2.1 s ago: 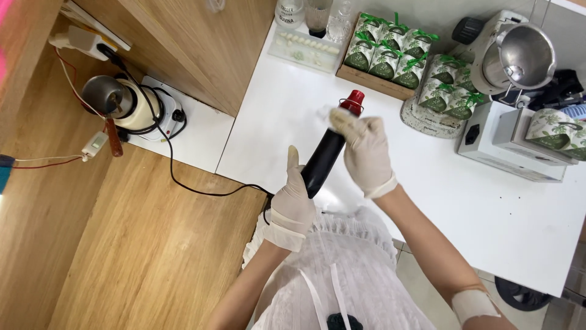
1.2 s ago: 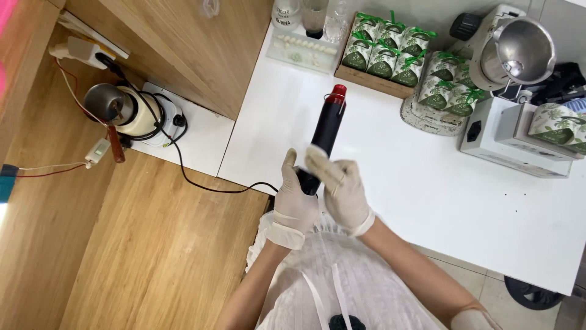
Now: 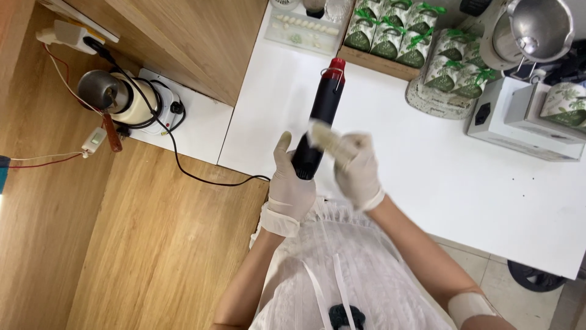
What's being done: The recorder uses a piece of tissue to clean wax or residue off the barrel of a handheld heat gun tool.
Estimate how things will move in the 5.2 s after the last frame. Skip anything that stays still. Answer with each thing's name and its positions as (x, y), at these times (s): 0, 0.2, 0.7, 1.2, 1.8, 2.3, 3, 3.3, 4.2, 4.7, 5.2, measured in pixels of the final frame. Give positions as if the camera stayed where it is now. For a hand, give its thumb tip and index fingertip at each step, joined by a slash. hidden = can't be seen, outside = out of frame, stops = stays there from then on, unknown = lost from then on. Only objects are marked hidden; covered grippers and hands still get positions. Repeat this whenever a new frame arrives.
black heat gun with red nozzle: (320, 119) (290, 100) (323, 114) (329, 135) (340, 149) (346, 153) (348, 156) (344, 154) (347, 159) (342, 158) (342, 154)
white tissue: (316, 131) (308, 158) (295, 141) (346, 80) (360, 80) (408, 74) (387, 93) (383, 98) stops
left hand: (306, 175)/(281, 134) (306, 159)/(272, 117) (315, 182)/(302, 124) (321, 201)/(315, 142) (337, 205)/(330, 147) (337, 210)/(333, 155) (328, 209)/(337, 164) (325, 204)/(334, 171) (323, 213)/(333, 173) (315, 205)/(331, 176) (314, 200)/(331, 175)
right hand: (335, 149)/(314, 140) (321, 166)/(305, 156) (330, 146)/(309, 139) (373, 99)/(357, 76) (383, 97)/(368, 73) (416, 84)/(412, 70) (400, 112)/(397, 107) (396, 111)/(389, 97) (400, 119)/(392, 106) (399, 119)/(389, 104) (394, 134)/(390, 100)

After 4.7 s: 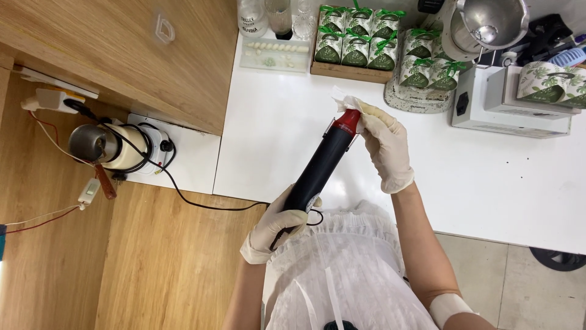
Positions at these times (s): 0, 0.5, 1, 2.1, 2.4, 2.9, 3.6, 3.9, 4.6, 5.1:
black heat gun with red nozzle: (320, 167) (319, 163) (319, 166) (321, 166) (324, 164) (317, 163) (314, 171) (319, 170) (294, 140) (293, 137)
white tissue: (351, 105) (349, 102) (344, 105) (339, 106) (339, 106) (301, 169) (298, 174) (304, 165) (268, 178) (269, 167)
left hand: (302, 217)/(315, 185) (299, 212)/(314, 184) (299, 217)/(320, 194) (302, 215)/(323, 192) (302, 224)/(320, 183) (325, 217)/(314, 184) (319, 220)/(304, 179) (295, 192)/(307, 178) (263, 169)/(289, 161) (299, 182)/(285, 163)
right hand: (369, 120)/(358, 107) (366, 135)/(357, 104) (363, 123)/(353, 101) (363, 118)/(351, 103) (364, 118)/(353, 103) (315, 181)/(297, 174) (319, 179)/(293, 173) (320, 173)/(296, 168) (297, 204)/(272, 201) (311, 177)/(277, 172)

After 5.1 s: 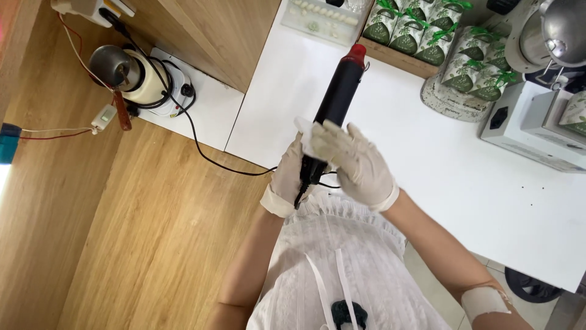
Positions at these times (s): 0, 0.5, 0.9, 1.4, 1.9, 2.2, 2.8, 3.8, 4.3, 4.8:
black heat gun with red nozzle: (332, 110) (323, 108) (331, 109) (341, 114) (334, 111) (337, 110) (313, 107) (359, 140) (369, 142) (388, 153)
white tissue: (306, 133) (303, 175) (346, 111) (379, 100) (346, 112) (353, 94) (322, 142) (403, 82) (404, 85) (411, 113)
left hand: (326, 158)/(315, 134) (302, 123)/(320, 124) (305, 121)/(328, 129) (310, 126)/(347, 134) (303, 125)/(336, 138) (308, 124)/(351, 130) (278, 130)/(319, 137) (326, 204)/(351, 152) (323, 179)/(361, 155) (368, 194)/(379, 170)
right hand: (344, 155)/(315, 140) (335, 190)/(322, 184) (369, 115)/(361, 95) (368, 103)/(381, 89) (337, 126)/(350, 97) (353, 108)/(352, 90) (327, 152)/(323, 140) (409, 85)/(408, 71) (420, 90)/(416, 79) (427, 119)/(419, 109)

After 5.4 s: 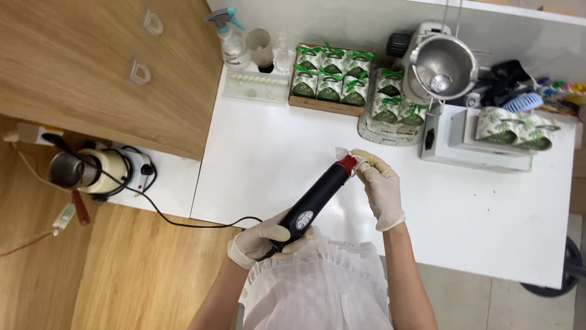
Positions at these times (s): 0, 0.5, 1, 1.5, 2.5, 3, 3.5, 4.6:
black heat gun with red nozzle: (314, 200) (289, 186) (273, 181) (273, 178) (278, 163) (282, 158) (281, 152) (294, 136)
white tissue: (348, 156) (339, 156) (329, 151) (325, 144) (307, 140) (254, 171) (301, 130) (245, 176)
left hand: (283, 234)/(315, 209) (246, 204)/(285, 200) (226, 197)/(271, 198) (230, 200)/(275, 189) (238, 167)/(274, 199) (239, 167)/(273, 169) (239, 155)/(284, 158) (265, 145)/(290, 162)
right hand: (363, 163)/(356, 154) (350, 164)/(348, 154) (339, 161)/(338, 151) (336, 152)/(334, 143) (314, 167)/(312, 149) (262, 198)/(249, 181) (299, 168)/(282, 151) (259, 205)/(236, 189)

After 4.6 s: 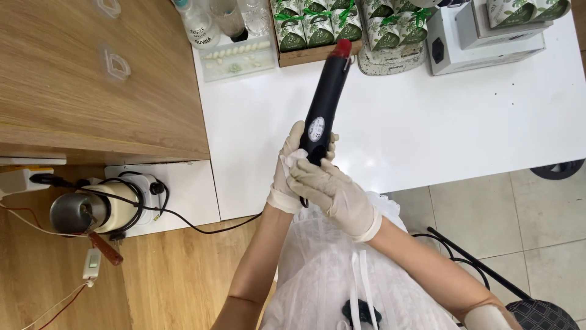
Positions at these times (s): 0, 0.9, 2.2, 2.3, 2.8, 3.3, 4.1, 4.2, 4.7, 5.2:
black heat gun with red nozzle: (326, 103) (299, 92) (344, 151) stops
white tissue: (294, 161) (304, 122) (396, 83) (397, 77) (377, 86) (376, 88) (374, 90) stops
left hand: (297, 123)/(329, 133) (278, 115)/(302, 111) (301, 179)/(341, 145) (293, 181)/(339, 142) (301, 197)/(336, 147) (310, 190)/(336, 143) (307, 197)/(338, 144) stops
right hand: (318, 187)/(293, 178) (321, 158)/(303, 147) (400, 82)/(398, 66) (411, 81)/(409, 68) (393, 95)/(387, 83) (393, 100)/(389, 84) (391, 105)/(387, 90) stops

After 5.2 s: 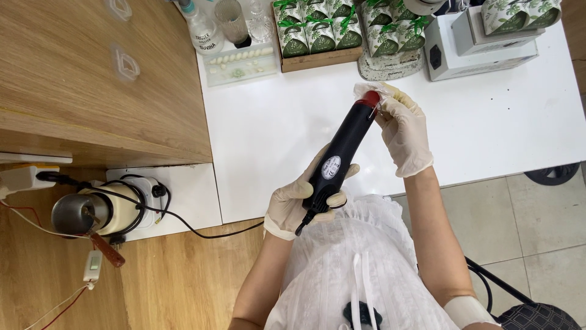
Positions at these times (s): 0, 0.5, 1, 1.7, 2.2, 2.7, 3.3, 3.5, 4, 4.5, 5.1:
black heat gun with red nozzle: (343, 148) (346, 143) (338, 126) (337, 138) (333, 140) (335, 137) (333, 133) (328, 126) (306, 94) (313, 109) (309, 126)
white tissue: (369, 90) (369, 85) (408, 62) (324, 151) (317, 154) (340, 119) (309, 161) (315, 128) (298, 197) (289, 146) (297, 131)
left hand: (307, 192)/(337, 140) (313, 194)/(340, 138) (306, 142)/(340, 139) (302, 146)/(322, 154) (303, 149)/(322, 161) (291, 144)/(331, 128) (280, 150)/(319, 123) (274, 146)/(321, 136) (280, 115)/(309, 111) (273, 131)/(299, 123) (276, 140)/(308, 138)
right hand: (387, 101)/(382, 87) (387, 95)/(383, 83) (411, 72)/(413, 59) (330, 172)/(317, 164) (342, 163)/(321, 154) (342, 153)/(327, 144) (325, 179)/(307, 171) (339, 138)/(319, 129) (324, 216)/(301, 206) (309, 174)/(287, 167) (309, 148)/(299, 133)

